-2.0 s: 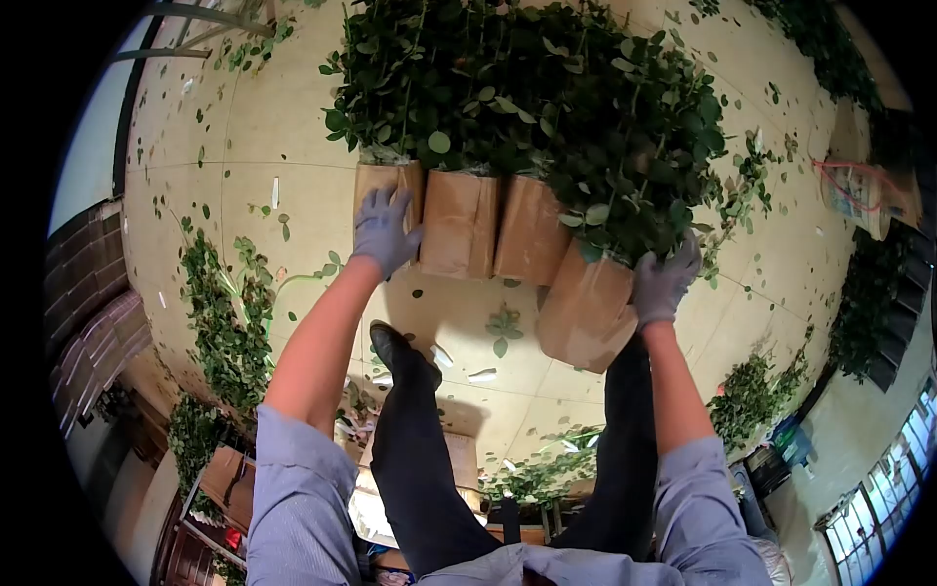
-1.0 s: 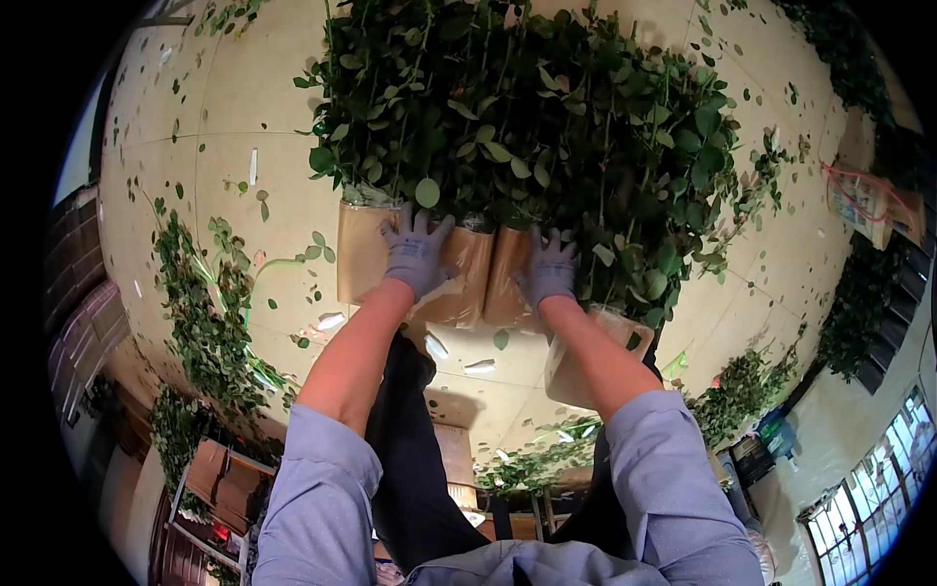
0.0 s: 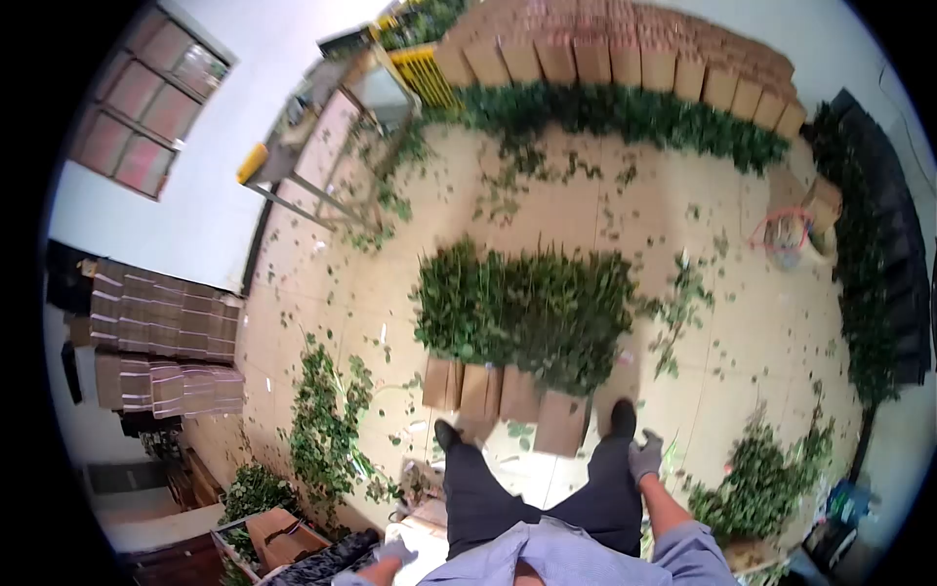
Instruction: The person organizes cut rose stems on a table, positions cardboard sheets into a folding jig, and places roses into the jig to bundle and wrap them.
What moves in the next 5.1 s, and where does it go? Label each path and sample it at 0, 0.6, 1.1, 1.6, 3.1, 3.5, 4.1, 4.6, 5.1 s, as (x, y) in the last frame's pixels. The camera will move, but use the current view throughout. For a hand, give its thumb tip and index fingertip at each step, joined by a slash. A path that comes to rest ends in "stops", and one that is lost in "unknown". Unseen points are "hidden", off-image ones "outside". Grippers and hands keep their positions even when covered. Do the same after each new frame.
left hand: (420, 552)/(401, 544) (528, 556)/(522, 537) outside outside outside unknown
right hand: (631, 446)/(645, 433) (692, 460)/(697, 449) (640, 512)/(645, 502) (561, 552)/(563, 550) unknown

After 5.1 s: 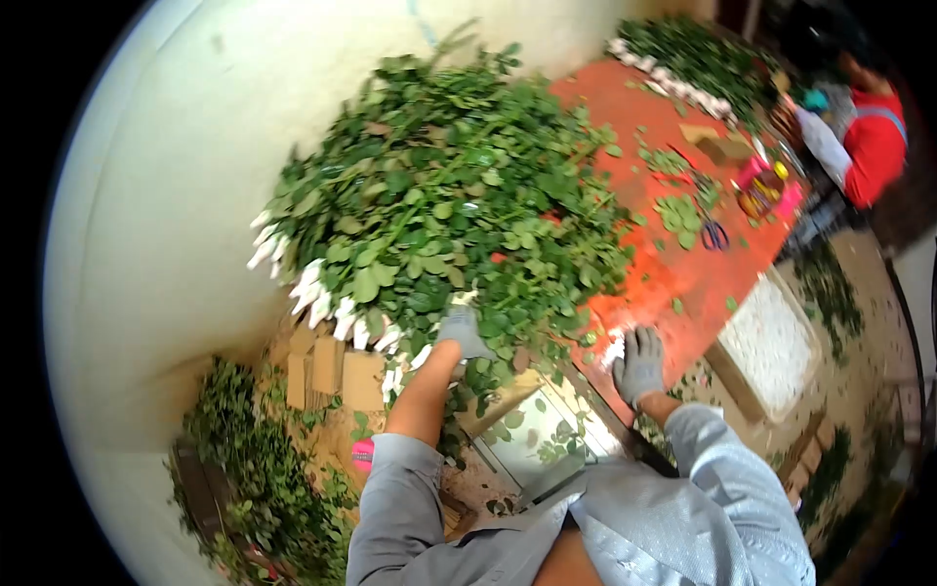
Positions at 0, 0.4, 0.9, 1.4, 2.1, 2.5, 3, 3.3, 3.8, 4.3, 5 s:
small bunch of leafy roses: (505, 286) (494, 305) (503, 346) (503, 346) (503, 346) (518, 343) (502, 319) (520, 290) (504, 325) stops
single leafy rose stem: hidden hidden (375, 152) (403, 187) (354, 108) (386, 127) hidden hidden hidden hidden hidden
large bunch of leafy roses: hidden hidden hidden hidden hidden hidden hidden (411, 219) (418, 206) (392, 138) (398, 165)
left hand: (491, 358)/(467, 307) (465, 365)/(444, 327) (351, 207)/(319, 172) (379, 228)/(377, 225) (293, 180)/(270, 144) (507, 377)/(489, 309) (483, 349)/(462, 301) (497, 327)/(480, 279) (408, 265)/(389, 206) (296, 176)/(292, 159) (329, 215)/(311, 171)

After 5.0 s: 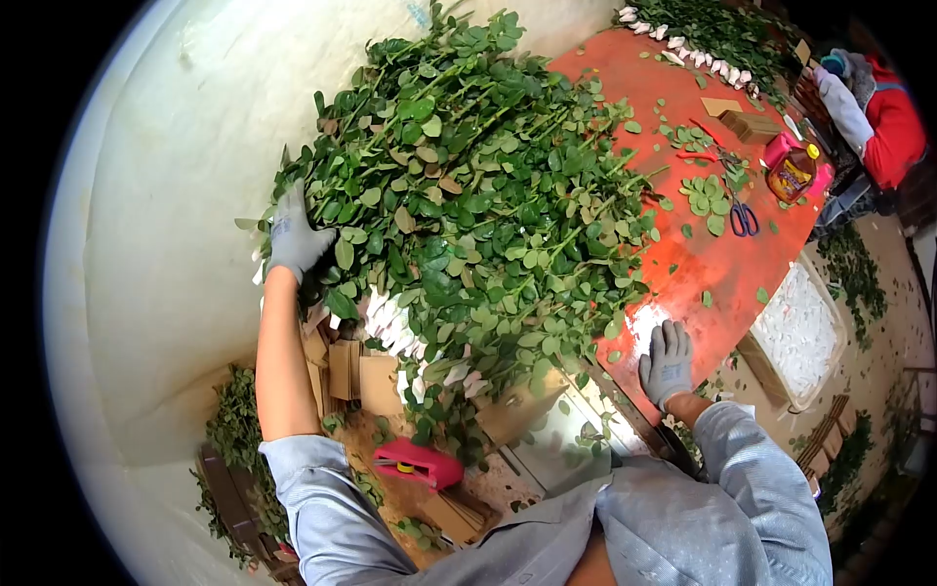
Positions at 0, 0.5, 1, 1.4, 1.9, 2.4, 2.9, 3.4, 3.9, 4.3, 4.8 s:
large bunch of leafy roses: (395, 161) (406, 191) (433, 171) (472, 222) (526, 261) (526, 261) (526, 261) hidden hidden hidden hidden
left hand: (324, 225)/(300, 179) (436, 265)/(421, 222) (385, 224)/(384, 229) (509, 341)/(502, 327) (453, 289)/(413, 208) (426, 331)/(434, 273) (543, 500)/(549, 484) (681, 543)/(679, 528) (681, 567)/(675, 560) (678, 576)/(673, 574) outside
right hand: (646, 360)/(659, 329) (647, 359)/(660, 328) (646, 359)/(659, 328) (646, 358)/(660, 328) (646, 360)/(660, 330) (647, 359)/(661, 330) (646, 357)/(659, 328) (643, 360)/(655, 332) (654, 520)/(633, 519) (558, 475)/(546, 461) (564, 487)/(554, 477)

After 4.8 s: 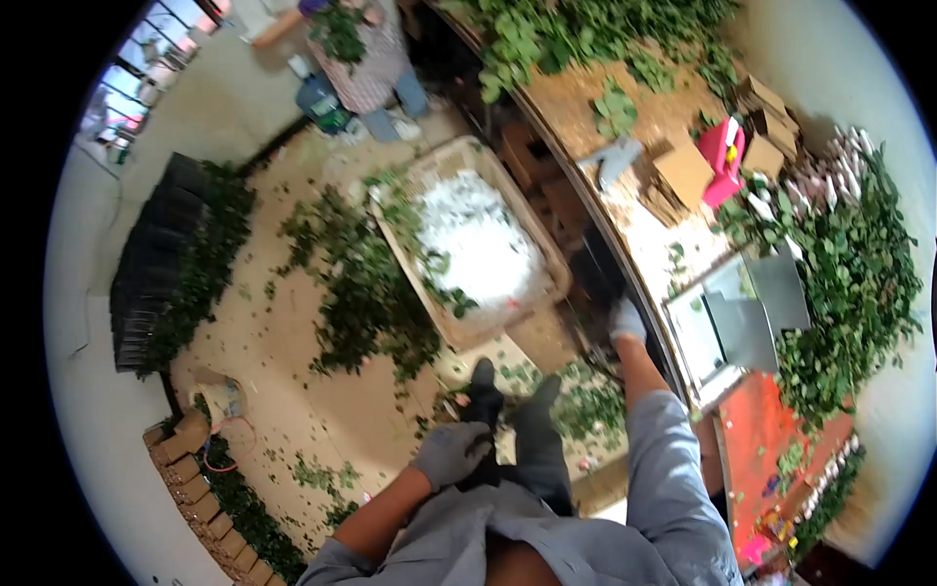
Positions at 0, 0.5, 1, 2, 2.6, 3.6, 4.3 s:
dark gray corrugated sheet: (597, 271) (540, 345) (654, 530) (794, 504) (802, 328) (742, 322) (740, 304)
left hand: (487, 445)/(487, 430) (495, 434)/(500, 356) (567, 481)/(606, 487) (733, 499)/(759, 452) (795, 339)/(805, 285) (714, 300)/(720, 296) (761, 265)/(757, 263)
right hand: (614, 297)/(623, 287) (575, 432)/(567, 411) (680, 585)/(738, 555) (804, 569)/(818, 562) (810, 336)/(807, 336) (740, 329)/(739, 310) (724, 312)/(737, 288)

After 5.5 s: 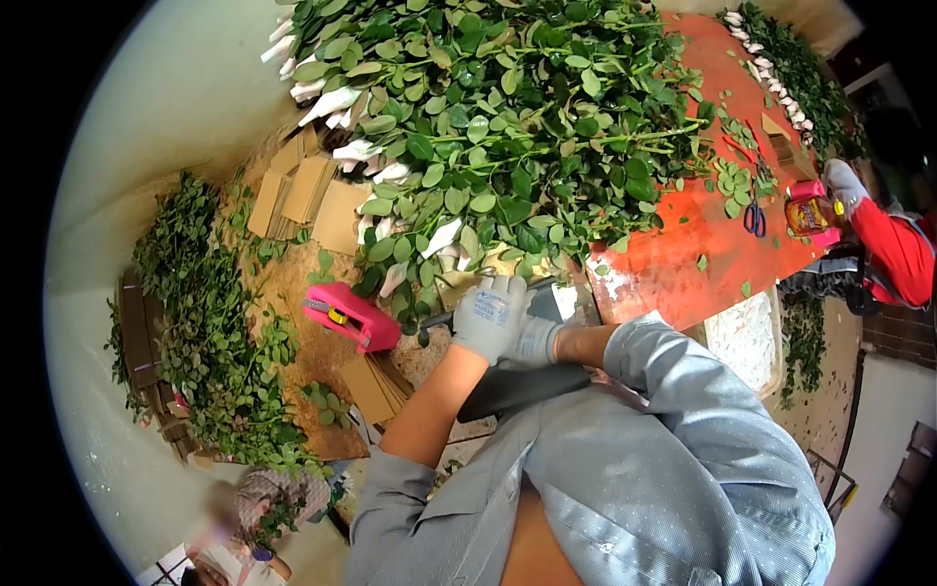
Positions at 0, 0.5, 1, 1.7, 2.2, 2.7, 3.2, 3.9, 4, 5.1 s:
dark gray corrugated sheet: (520, 344) (508, 348) (512, 352) (506, 324) (508, 326) (504, 334) (509, 331) (507, 332) (508, 331) (501, 340)
small brown cardboard piece: (369, 391) (369, 391) (369, 391) (369, 391) (374, 389) (465, 360) (494, 343) stops
left hand: (529, 298)/(516, 291) (553, 305)/(558, 266) (461, 318)/(455, 316) (497, 411)/(489, 395) (385, 390)/(344, 398) (465, 372)/(462, 360) (476, 374)/(478, 360) (463, 378)/(471, 357) (469, 372)/(476, 353) (478, 380)/(477, 349)
right hand: (505, 368)/(487, 346) (504, 369)/(489, 347) (502, 366)/(478, 345) (502, 364)/(478, 344) (501, 366)/(477, 346) (502, 365)/(479, 338) (496, 341)/(506, 342) (501, 331)/(508, 325) (502, 329)/(507, 323) (516, 142)/(510, 128)

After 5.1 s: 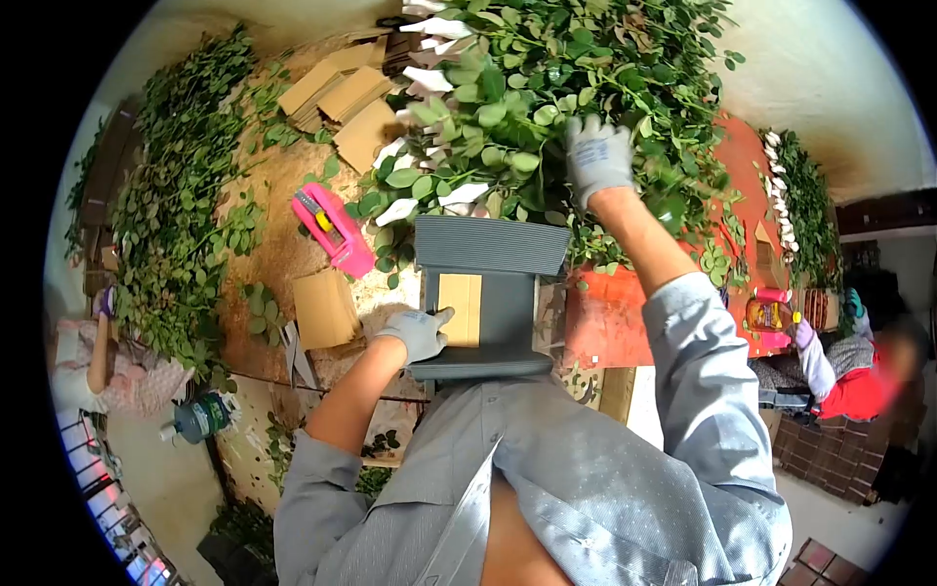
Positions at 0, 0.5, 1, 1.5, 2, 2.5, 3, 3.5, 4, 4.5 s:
single leafy rose stem: (564, 149) (530, 277) (545, 320) (540, 341) (537, 343) (550, 342) (549, 342) (549, 342) hidden hidden
single leafy rose stem: hidden hidden hidden hidden hidden hidden (577, 147) (557, 146) (555, 322) (552, 321)
white bud sleeve: (427, 111) (371, 297) (451, 299) (448, 339) (434, 335) (393, 310) stops
left hand: (440, 337)/(447, 310) (442, 340)/(450, 319) (444, 338)/(448, 311) (437, 333)/(437, 330) (409, 330)/(408, 326) (448, 381)/(464, 342) (457, 374)/(458, 347) (450, 371)/(456, 350) (455, 375)/(455, 354) (459, 376)/(459, 349)
right hand: (577, 142)/(578, 129) (592, 281)/(589, 271) (535, 322)/(526, 306) (471, 338)/(457, 325) (470, 331)/(451, 317) (464, 338)/(449, 330) (542, 132)/(541, 116) (556, 149)/(544, 131) (546, 322)/(539, 313) (473, 313)/(459, 297)

